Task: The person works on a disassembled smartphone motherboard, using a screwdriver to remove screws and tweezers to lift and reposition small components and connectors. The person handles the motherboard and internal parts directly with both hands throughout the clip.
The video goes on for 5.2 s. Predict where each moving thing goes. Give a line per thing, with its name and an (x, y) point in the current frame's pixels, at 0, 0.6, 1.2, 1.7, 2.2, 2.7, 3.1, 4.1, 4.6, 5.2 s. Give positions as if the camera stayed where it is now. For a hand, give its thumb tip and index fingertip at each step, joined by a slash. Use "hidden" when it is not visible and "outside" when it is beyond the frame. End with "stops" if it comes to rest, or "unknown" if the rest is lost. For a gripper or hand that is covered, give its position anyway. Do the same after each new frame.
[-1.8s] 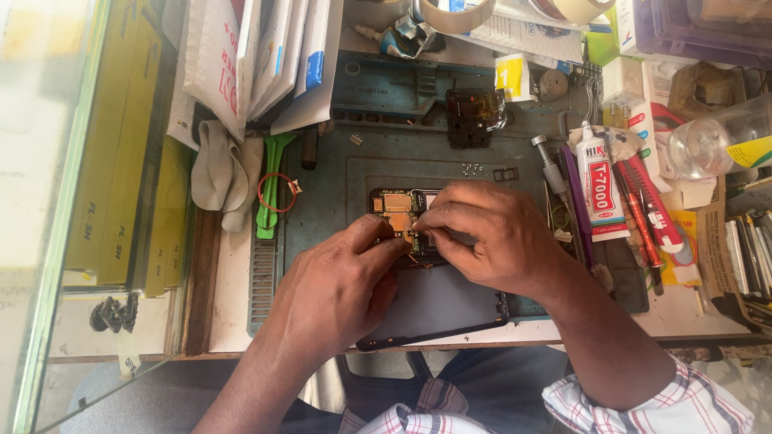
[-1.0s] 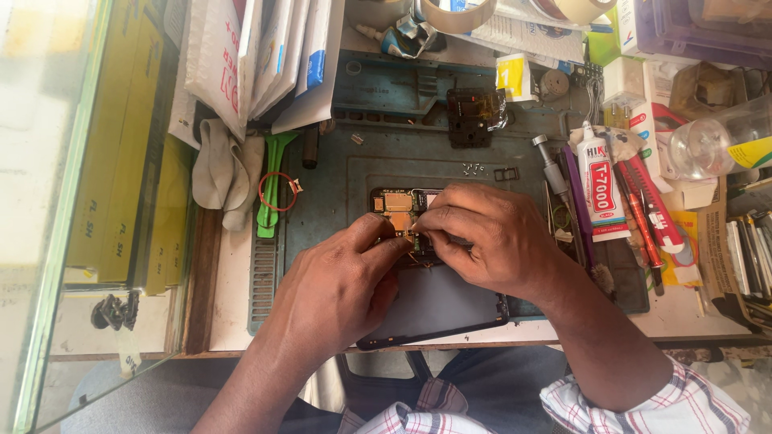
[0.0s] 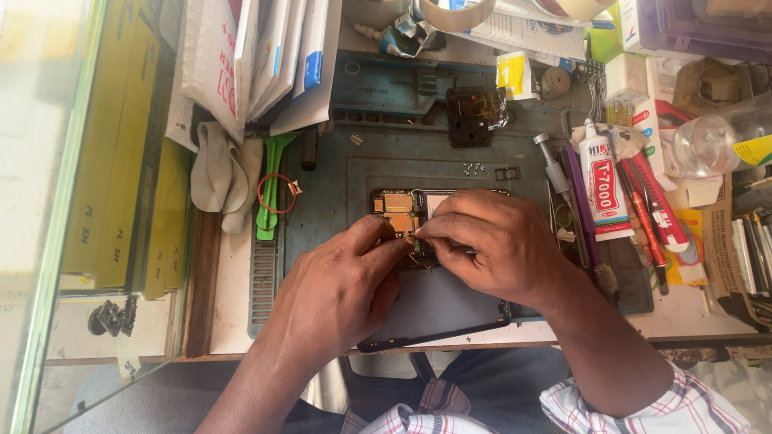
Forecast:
right hand: (437, 241)/(429, 229) (434, 240)/(427, 228) (431, 242)/(423, 230) (444, 231)/(433, 222) (437, 241)/(424, 228) (429, 237)/(435, 211) (430, 236)/(435, 214) stops

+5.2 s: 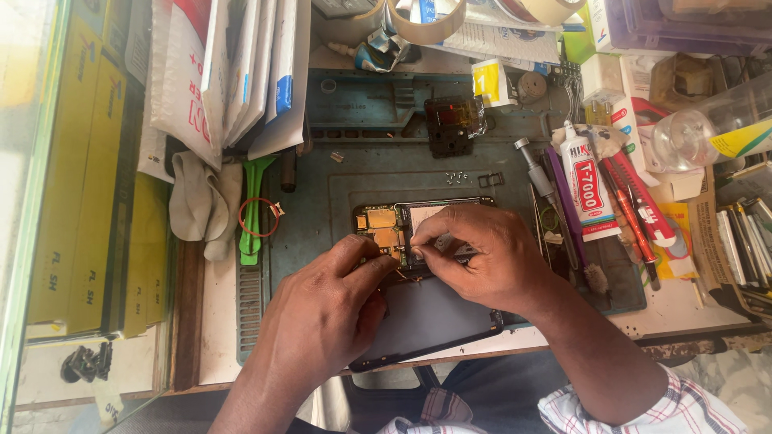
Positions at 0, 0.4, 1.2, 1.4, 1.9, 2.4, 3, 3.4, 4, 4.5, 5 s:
left hand: (374, 304)/(390, 260) (374, 303)/(390, 259) (374, 304)/(390, 260) (376, 303)/(392, 257) (378, 302)/(401, 247) (374, 299)/(392, 239) (372, 285)/(391, 232) (372, 277)/(392, 231) (378, 274)/(391, 237) (379, 275)/(392, 230) (380, 273)/(392, 229)
right hand: (422, 250)/(420, 237) (420, 251)/(420, 237) (421, 246)/(421, 230) (421, 244)/(422, 228) (423, 239)/(420, 215) (420, 228)/(418, 203) (417, 227)/(408, 202) (412, 225)/(399, 202) (411, 225)/(402, 205) (416, 227)/(413, 210) (417, 229)/(415, 214)

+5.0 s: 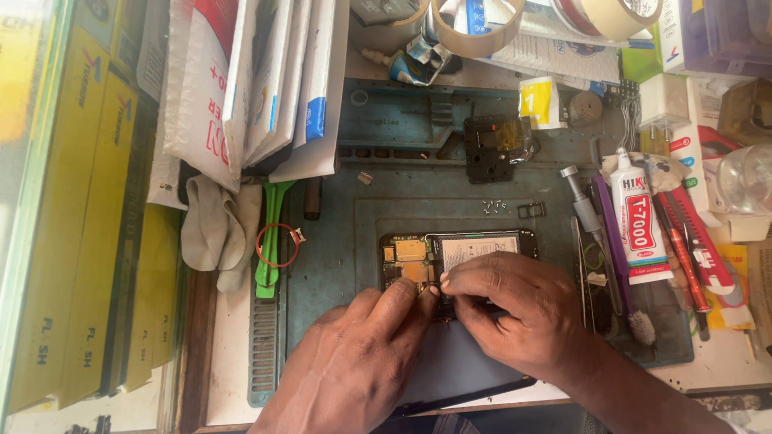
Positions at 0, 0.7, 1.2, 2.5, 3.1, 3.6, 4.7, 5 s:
left hand: (408, 347)/(424, 292) (410, 346)/(424, 294) (410, 345)/(426, 292) (416, 349)/(431, 296) (418, 351)/(432, 300) (418, 352)/(430, 301) (412, 361)/(436, 304) (411, 365)/(440, 303)

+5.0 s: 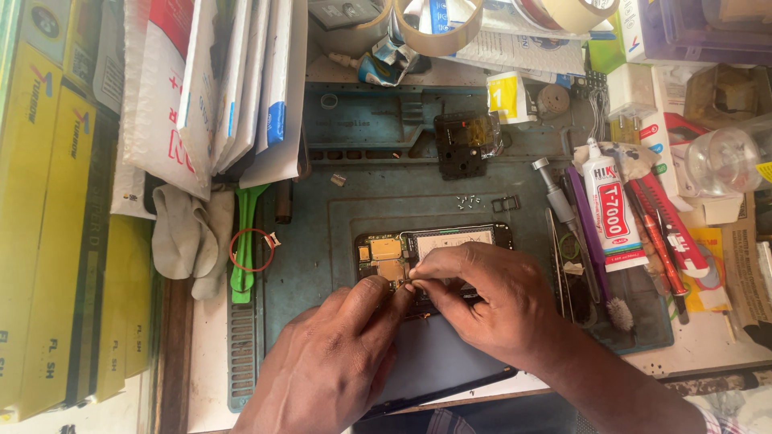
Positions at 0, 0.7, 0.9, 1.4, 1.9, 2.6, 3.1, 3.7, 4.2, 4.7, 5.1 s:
left hand: (382, 354)/(408, 290) (386, 331)/(396, 283) (387, 327)/(393, 287) (377, 320)/(378, 290) (341, 313)/(337, 301) (342, 309)/(338, 298) (377, 313)/(375, 294) (371, 308)/(339, 199) (382, 328)/(359, 198) (397, 321)/(384, 213) (398, 295)/(379, 196)
right hand: (419, 285)/(426, 264) (457, 267)/(441, 263) (457, 273)/(446, 269) (413, 299)/(412, 280) (403, 290)/(412, 276) (412, 278)/(412, 271) (432, 292)/(425, 273) (429, 227)/(422, 214) (440, 255)/(428, 218) (438, 285)/(457, 264) (460, 253)/(480, 244)

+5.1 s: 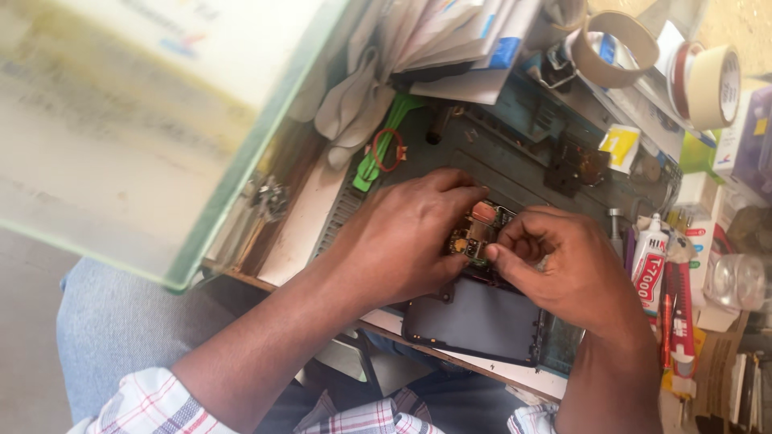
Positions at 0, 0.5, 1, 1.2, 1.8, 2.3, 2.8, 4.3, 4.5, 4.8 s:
dark flat phone panel with black rim: (474, 318) (474, 318) (474, 318) (474, 318) (474, 318) (474, 318) (474, 318) (478, 334) (453, 324) (434, 328)
left hand: (459, 256)/(480, 191) (463, 251)/(485, 186) (466, 249)/(485, 184) (468, 249)/(485, 180) (461, 247)/(480, 182) (460, 245)/(481, 186) (549, 322)/(500, 263) (491, 419)/(493, 335) (463, 414)/(464, 328) (510, 417)/(473, 331)
right hand: (492, 254)/(506, 255) (507, 247)/(514, 252) (507, 246)/(515, 251) (507, 245)/(515, 250) (503, 246)/(510, 250) (502, 237)/(504, 245) (523, 266)/(508, 257) (542, 300)/(544, 277) (536, 300)/(540, 277) (529, 301)/(532, 276)

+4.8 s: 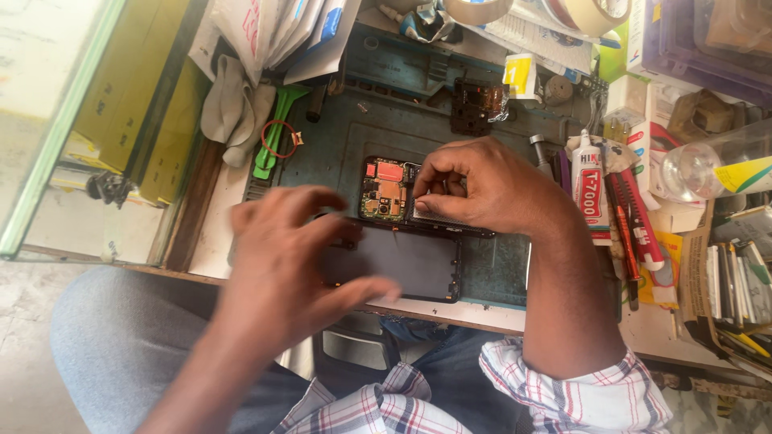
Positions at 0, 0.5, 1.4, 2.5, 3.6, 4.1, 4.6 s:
left hand: (392, 297)/(352, 238) (391, 211)/(375, 208) (398, 208)/(377, 203) (380, 202)/(364, 195) (339, 212)/(329, 205) stops
right hand: (420, 212)/(422, 192) (432, 202)/(435, 186) (414, 203)/(408, 188) (409, 205)/(402, 188) (503, 230)/(509, 222) (413, 197)/(416, 176) (400, 220)/(395, 205)

